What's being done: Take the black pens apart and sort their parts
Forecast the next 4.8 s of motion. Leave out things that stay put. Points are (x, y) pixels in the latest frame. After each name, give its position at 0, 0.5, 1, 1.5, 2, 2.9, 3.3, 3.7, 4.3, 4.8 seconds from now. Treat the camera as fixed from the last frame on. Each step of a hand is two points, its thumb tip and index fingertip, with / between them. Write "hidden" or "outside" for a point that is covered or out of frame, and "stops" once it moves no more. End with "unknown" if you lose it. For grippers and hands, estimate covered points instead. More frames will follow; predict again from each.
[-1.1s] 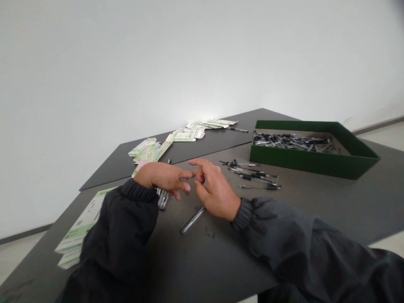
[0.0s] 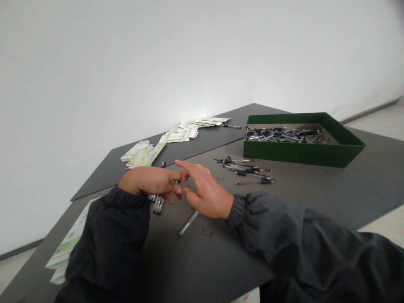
small silver pen tip cone: (173, 182) (178, 180) (183, 179) (187, 172) (189, 174) (207, 178) (205, 166) (209, 180) (206, 169) (205, 177)
left hand: (184, 195)/(181, 193) (183, 204)/(181, 199) (185, 192)/(184, 194) (189, 194)/(190, 194) (191, 196)/(186, 199) (187, 201)/(196, 187) (187, 204)/(195, 188) (189, 209)/(197, 191) (190, 212)/(196, 200) (189, 214)/(199, 206)
right hand: (188, 189)/(175, 163) (180, 189)/(176, 178) (185, 176)/(185, 175) (188, 164)/(193, 172) (189, 166)/(191, 171) (211, 171)/(209, 171) (207, 172)/(208, 173) (209, 180)/(210, 179) (209, 173)/(208, 173) (206, 175)/(207, 175)

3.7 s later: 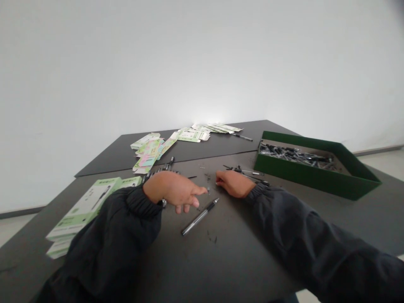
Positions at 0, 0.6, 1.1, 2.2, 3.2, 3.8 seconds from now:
small silver pen tip cone: (217, 183) (217, 172) (215, 180) (214, 163) (212, 183) (211, 169)
left hand: (200, 207)/(206, 192) (199, 211)/(203, 201) (196, 212)/(204, 208) (195, 220)/(204, 217) (198, 215)/(204, 221) (195, 215)/(204, 221)
right hand: (218, 184)/(218, 184) (220, 177)/(218, 177) (216, 178)/(217, 178) (215, 175)/(215, 177) (215, 182)/(214, 181) (213, 176)/(213, 176)

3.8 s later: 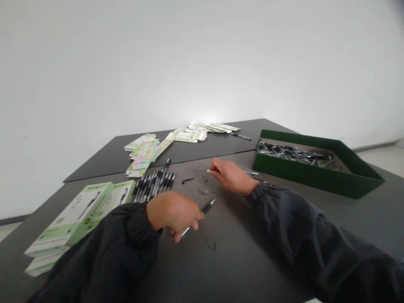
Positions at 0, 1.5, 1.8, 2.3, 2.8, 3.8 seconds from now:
small silver pen tip cone: (209, 171) (207, 175) (206, 171) (204, 173) (196, 183) (189, 197)
left hand: (192, 221)/(202, 225) (191, 247)/(217, 227) (191, 244)/(214, 227) (191, 230)/(202, 211) (188, 207)/(191, 184) (189, 212)/(196, 195)
right hand: (211, 178)/(211, 177) (212, 179)/(211, 177) (209, 174)/(203, 172) (206, 174)/(205, 174) (196, 182)/(200, 182) (188, 200)/(190, 202)

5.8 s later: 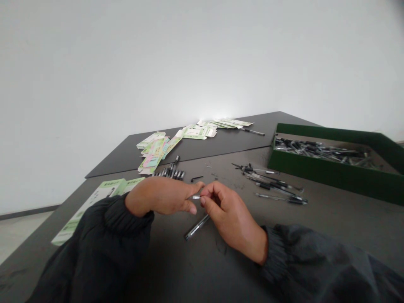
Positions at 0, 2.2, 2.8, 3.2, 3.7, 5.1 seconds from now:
left hand: (196, 212)/(206, 191) (193, 214)/(199, 205) (189, 213)/(198, 208) (190, 214)/(193, 213) (191, 215)/(197, 212) (190, 213)/(200, 209)

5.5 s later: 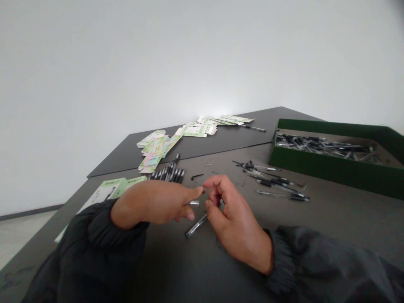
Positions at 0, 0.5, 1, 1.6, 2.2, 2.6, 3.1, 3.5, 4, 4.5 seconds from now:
left hand: (180, 215)/(197, 205) (190, 213)/(194, 212) (188, 214)/(201, 196) (185, 218)/(199, 199) (186, 217)/(196, 211) stops
right hand: (211, 206)/(204, 192) (190, 201)/(194, 207) (212, 212)/(200, 179) (213, 209)/(199, 184) (207, 214)/(193, 193) (206, 220)/(193, 183) (205, 219)/(197, 178) (206, 222)/(196, 179) (207, 225)/(194, 183) (206, 225)/(192, 186)

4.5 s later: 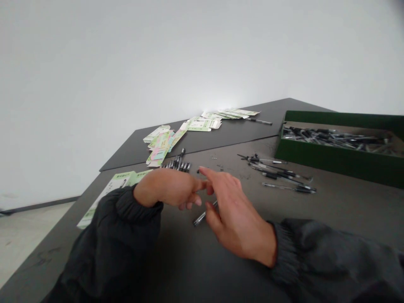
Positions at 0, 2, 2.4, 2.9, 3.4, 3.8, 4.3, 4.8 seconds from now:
left hand: (200, 202)/(207, 199) (209, 200)/(222, 188) (207, 204)/(214, 174) (200, 199)/(210, 177) (202, 202)/(208, 190) (201, 204)/(206, 193) (198, 202)/(206, 184) (190, 202)/(207, 195)
right hand: (213, 209)/(200, 175) (204, 186)/(200, 188) (201, 187)/(203, 195) (208, 182)/(209, 191) (207, 190)/(207, 193) (206, 188)/(204, 192) (221, 188)/(213, 168) (219, 198)/(205, 177)

